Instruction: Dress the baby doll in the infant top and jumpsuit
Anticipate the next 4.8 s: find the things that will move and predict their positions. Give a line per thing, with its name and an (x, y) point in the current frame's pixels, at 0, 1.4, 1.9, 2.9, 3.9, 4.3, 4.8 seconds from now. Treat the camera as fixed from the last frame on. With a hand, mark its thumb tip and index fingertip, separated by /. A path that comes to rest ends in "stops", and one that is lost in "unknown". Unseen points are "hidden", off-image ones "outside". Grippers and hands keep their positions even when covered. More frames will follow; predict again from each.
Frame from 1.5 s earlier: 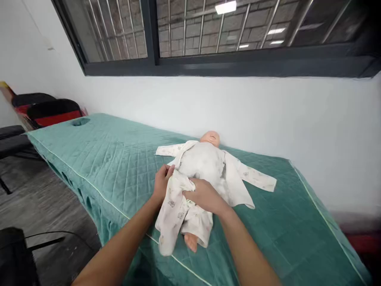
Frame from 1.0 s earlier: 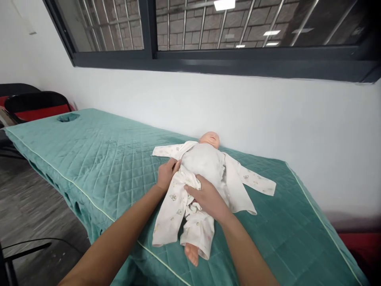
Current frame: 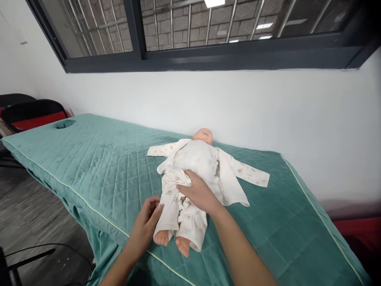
left hand: (161, 203)/(163, 201) (167, 167)/(170, 166) (173, 181)/(177, 176) (150, 171)/(156, 172) (156, 168)/(163, 163) (184, 176)/(184, 175) (177, 185)/(181, 182)
right hand: (179, 185)/(177, 176) (213, 164)/(213, 171) (213, 174)/(213, 182) (216, 203)/(210, 204) (213, 189)/(210, 188) (191, 171)/(189, 175) (183, 181)/(189, 183)

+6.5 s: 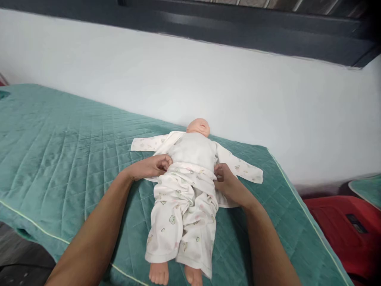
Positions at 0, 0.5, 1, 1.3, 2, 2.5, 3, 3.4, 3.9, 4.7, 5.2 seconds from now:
right hand: (212, 182)/(213, 170) (215, 176)/(215, 168) (217, 177)/(218, 166) (219, 183)/(219, 168) (217, 181)/(223, 171) (215, 183)/(211, 186) (212, 186)/(204, 182) (216, 185)/(207, 180) (216, 196)/(200, 189) (213, 188)/(208, 191) (216, 176)/(218, 185)

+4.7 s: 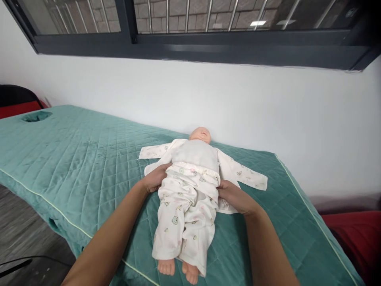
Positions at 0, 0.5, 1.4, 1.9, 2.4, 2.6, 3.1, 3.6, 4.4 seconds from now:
white patterned baby pants: (188, 208) (188, 208) (189, 208) (186, 207) (185, 208) (185, 209) (185, 204) (183, 202) (181, 203)
left hand: (178, 179)/(184, 172) (175, 177)/(177, 170) (182, 174)/(186, 170) (177, 172)/(182, 173) (169, 175)/(173, 171) (164, 178)/(164, 175) (168, 160)/(165, 163) (172, 156)/(173, 158) (178, 160)/(175, 163)
right hand: (211, 191)/(206, 194) (214, 180)/(217, 189) (212, 178)/(209, 174) unknown

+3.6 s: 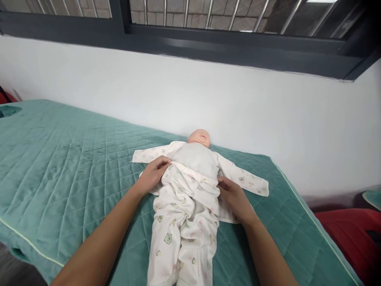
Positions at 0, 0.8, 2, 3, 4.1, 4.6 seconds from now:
white patterned baby pants: (186, 217) (185, 220) (185, 217) (187, 213) (187, 209) (187, 208)
left hand: (172, 163)/(173, 165) (180, 168)/(176, 172) (171, 173)/(173, 169) (178, 164)/(180, 161) (177, 155)/(174, 156) (174, 166)/(176, 166)
right hand: (214, 185)/(209, 182) (204, 186)/(209, 180) (217, 178)/(216, 177) (214, 176)/(212, 177) (212, 173)/(208, 169) (211, 177)/(208, 170)

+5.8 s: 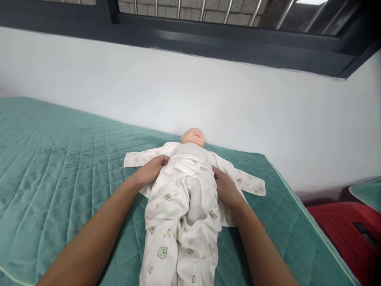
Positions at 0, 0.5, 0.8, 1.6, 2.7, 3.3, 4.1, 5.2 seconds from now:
left hand: (172, 168)/(175, 165) (174, 171)/(177, 160) (175, 172)/(176, 162) (180, 172)/(182, 169) (182, 169)/(184, 162) (180, 170)/(183, 162) (189, 161)/(188, 155) (184, 148)/(181, 152)
right hand: (204, 180)/(201, 173) (207, 171)/(202, 164) (206, 174)/(201, 166) (205, 175)/(202, 166) (204, 172)/(202, 167) (213, 172)/(206, 166) (199, 163)/(203, 162) (205, 153)/(205, 157)

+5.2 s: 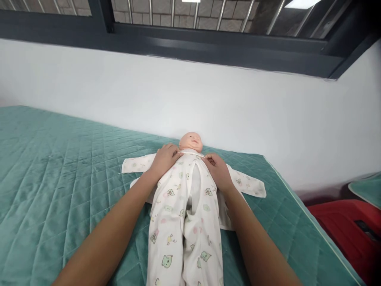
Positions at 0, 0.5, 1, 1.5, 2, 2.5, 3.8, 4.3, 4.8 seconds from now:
white patterned baby pants: (185, 214) (187, 212) (185, 214) (184, 234) (185, 222) (186, 232) (184, 232) (186, 250) (183, 237)
left hand: (182, 153)/(179, 156) (180, 149)/(178, 153) (177, 152)/(181, 155) (150, 203)/(155, 194) outside outside outside outside outside
right hand: (203, 157)/(203, 161) (203, 154)/(205, 161) (205, 157)/(199, 157) (208, 224)/(206, 205) outside outside outside outside outside

